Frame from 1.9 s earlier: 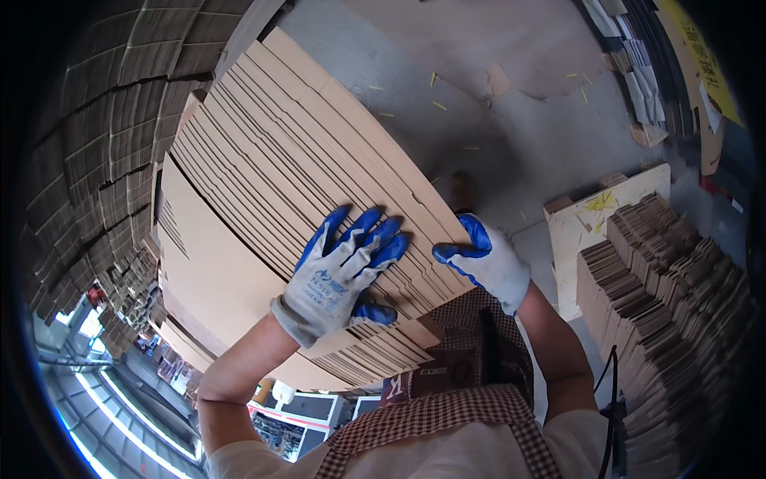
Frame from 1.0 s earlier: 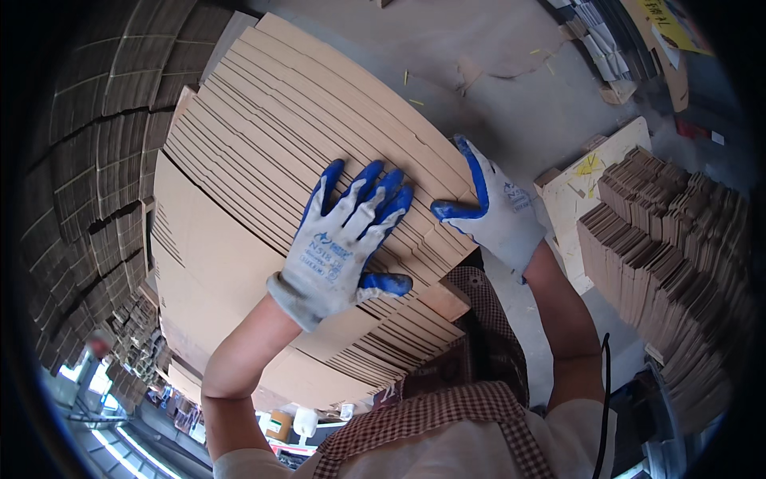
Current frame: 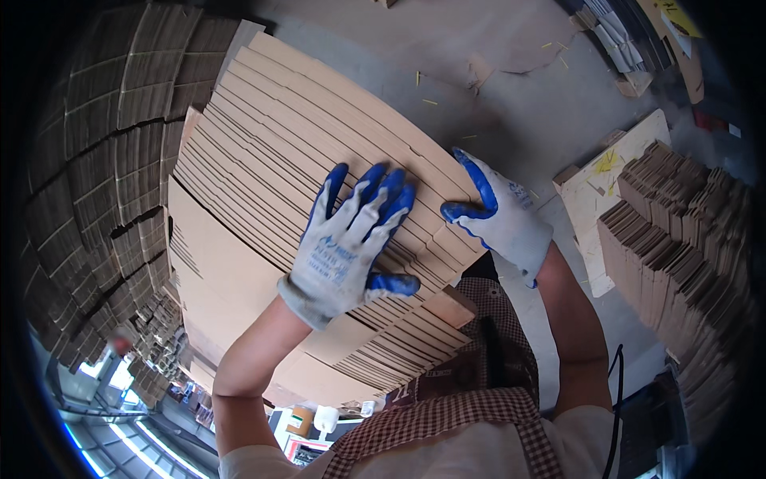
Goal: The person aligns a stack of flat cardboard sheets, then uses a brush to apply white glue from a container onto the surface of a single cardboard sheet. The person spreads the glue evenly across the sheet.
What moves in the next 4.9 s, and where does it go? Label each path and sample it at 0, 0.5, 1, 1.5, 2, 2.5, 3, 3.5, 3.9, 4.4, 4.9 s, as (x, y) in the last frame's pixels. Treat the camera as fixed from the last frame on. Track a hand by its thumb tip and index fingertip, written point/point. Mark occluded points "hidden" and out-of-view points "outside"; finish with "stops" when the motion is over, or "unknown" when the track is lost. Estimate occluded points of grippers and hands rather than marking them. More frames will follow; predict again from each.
stack of flat brown cardboard sheets: (333, 189) (331, 190) (333, 193) (329, 194) (330, 201) (331, 205) (325, 205) (324, 210) (327, 208) (327, 210) (329, 221)
left hand: (417, 287)/(406, 191) (414, 288)/(408, 196) (400, 294)/(399, 207) (395, 302)/(391, 224) (389, 316)/(387, 228) (385, 322)/(385, 248) (386, 327)/(389, 254) (381, 334)/(382, 257) (387, 333)/(386, 256) (390, 322)/(391, 243) (223, 172)/(221, 118)
right hand: (450, 211)/(461, 155) (449, 208)/(461, 158) (425, 234)/(461, 145) (430, 231)/(462, 144) (431, 229)/(463, 145) (409, 254)/(426, 175) unknown

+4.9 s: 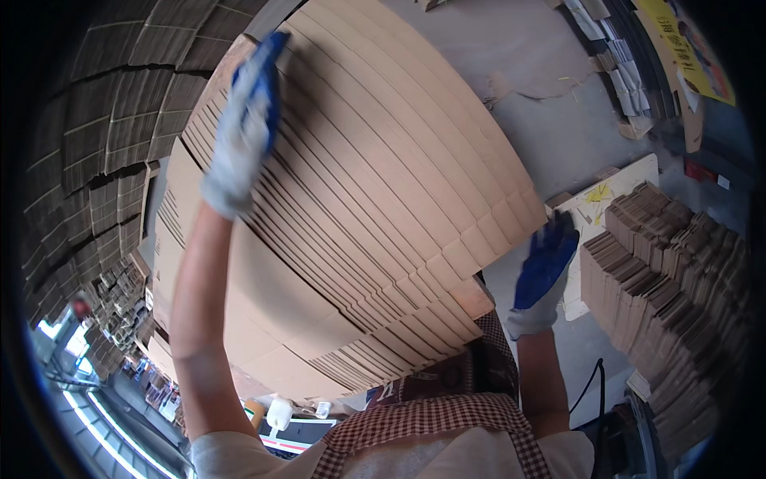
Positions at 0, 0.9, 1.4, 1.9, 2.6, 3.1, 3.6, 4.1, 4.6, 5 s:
stack of flat brown cardboard sheets: (373, 182) (380, 173) (367, 186) (365, 191) (360, 196) (355, 198) (354, 204) (368, 197) (365, 216) (354, 217)
left hand: (274, 97)/(283, 45) (268, 37)/(274, 18) (252, 75)/(254, 43) (391, 307)/(400, 220) (380, 315)/(387, 226) (377, 317)/(382, 233) (313, 239)/(299, 158) (290, 57)/(284, 26) (322, 286)/(320, 194) (355, 325)/(354, 244)
right hand: (565, 238)/(559, 209) (511, 235)/(518, 212) (469, 272)/(539, 231) (419, 259)/(462, 198) (405, 271)/(440, 205) unknown

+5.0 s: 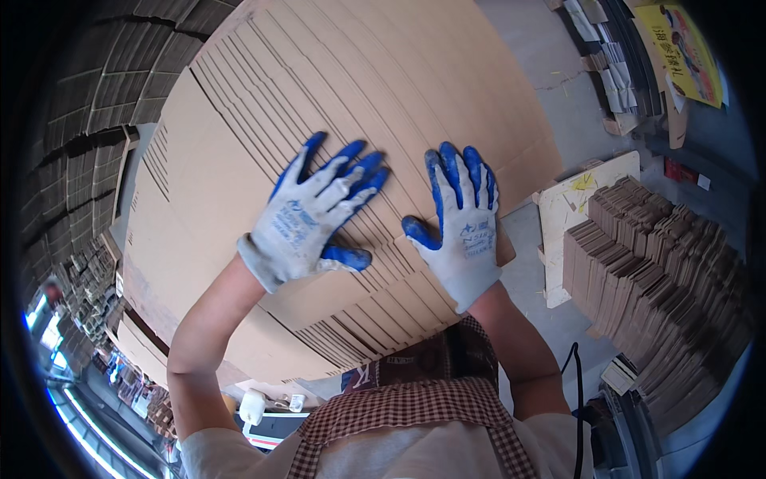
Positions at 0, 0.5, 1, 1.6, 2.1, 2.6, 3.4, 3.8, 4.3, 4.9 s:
stack of flat brown cardboard sheets: (383, 144) (371, 143) (371, 153) (367, 159) (361, 160) stops
left hand: (376, 265)/(382, 171) (369, 272)/(375, 180) (354, 285)/(365, 196) (349, 293)/(354, 197) (343, 297)/(348, 211) (335, 304)/(342, 219) (351, 314)/(364, 231) (371, 314)/(393, 231) (372, 313)/(393, 229) (387, 302)/(411, 214)

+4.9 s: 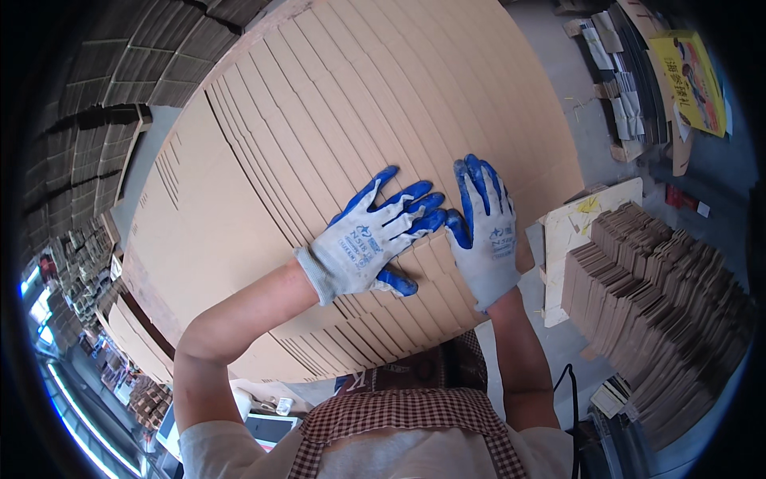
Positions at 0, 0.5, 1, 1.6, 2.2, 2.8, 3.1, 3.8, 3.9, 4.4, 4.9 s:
stack of flat brown cardboard sheets: (397, 158) (399, 159) (393, 168) (374, 181) (366, 181) (362, 184) (364, 185) (361, 183) (361, 182) (362, 188) (371, 194)
left hand: (416, 300)/(446, 216) (412, 303)/(438, 221) (326, 315)/(316, 239) (323, 318)/(327, 241) (316, 325)/(327, 256) (312, 328)/(321, 261) (311, 328)/(318, 262) (325, 330)/(336, 256) (323, 331)/(333, 259) (294, 316)/(273, 246) (283, 292)/(255, 226)
right hand: (455, 211)/(459, 164) (455, 210)/(459, 165) (415, 241)/(432, 191) (342, 264)/(367, 199) unknown

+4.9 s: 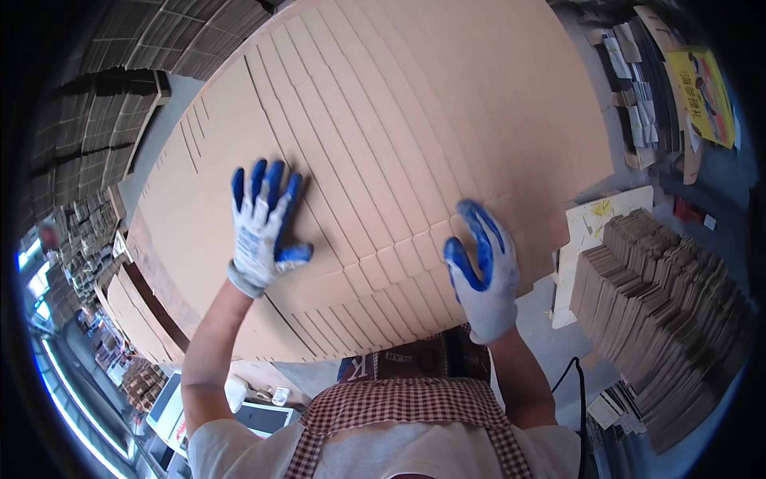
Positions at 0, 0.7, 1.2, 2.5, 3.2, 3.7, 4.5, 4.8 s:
stack of flat brown cardboard sheets: (431, 150) (454, 149) (451, 152) (446, 138) (442, 115) (342, 197) (318, 327) (318, 327)
left hand: (320, 249)/(298, 175) (386, 101)/(396, 43) (387, 102)/(395, 44) (354, 66)/(363, 23) (376, 217)/(364, 140) (424, 388)/(416, 374) (406, 375)/(415, 366) (361, 373)/(367, 364)
right hand: (444, 247)/(464, 207) (435, 297)/(428, 278) (430, 287)/(428, 274) (460, 274)/(452, 265) (455, 276)/(464, 243) (444, 309)/(437, 277) (344, 396)/(336, 378) (290, 374)/(285, 358)

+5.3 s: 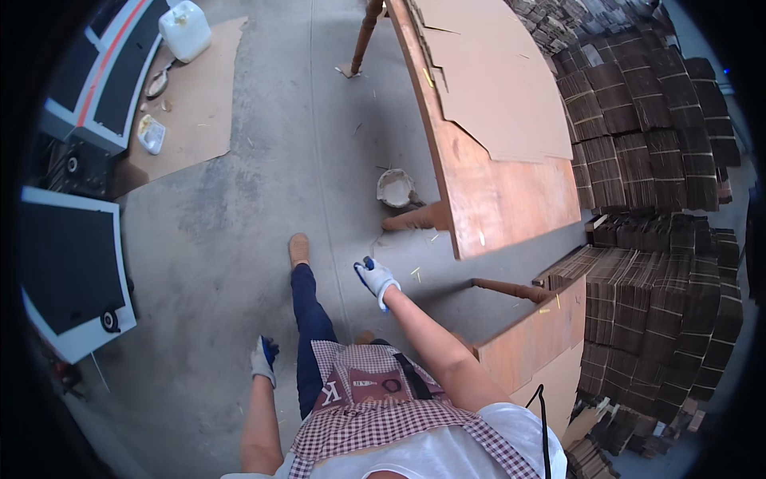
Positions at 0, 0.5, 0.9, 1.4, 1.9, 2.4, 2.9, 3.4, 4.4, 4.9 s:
plastic-lined bowl of white glue: (395, 188) (395, 188) (395, 188) (387, 186) (330, 187) (323, 252) (479, 457) outside outside (543, 466)
glue brush: (415, 200) (415, 200) (415, 200) (401, 209) (381, 201) (386, 279) outside outside outside outside
left hand: (258, 334)/(272, 338) (316, 221)/(316, 223) (389, 226)/(386, 225) (379, 203)/(377, 201) (312, 213)/(311, 209) (296, 268)/(300, 257) (424, 440)/(434, 430) (472, 478)/(474, 475) outside (525, 461)/(527, 456)
right hand: (355, 264)/(362, 263) (422, 212)/(418, 222) (432, 208)/(430, 219) (412, 209)/(408, 208) (392, 206)/(387, 206) (399, 291)/(412, 268) (454, 473)/(475, 467) outside outside outside

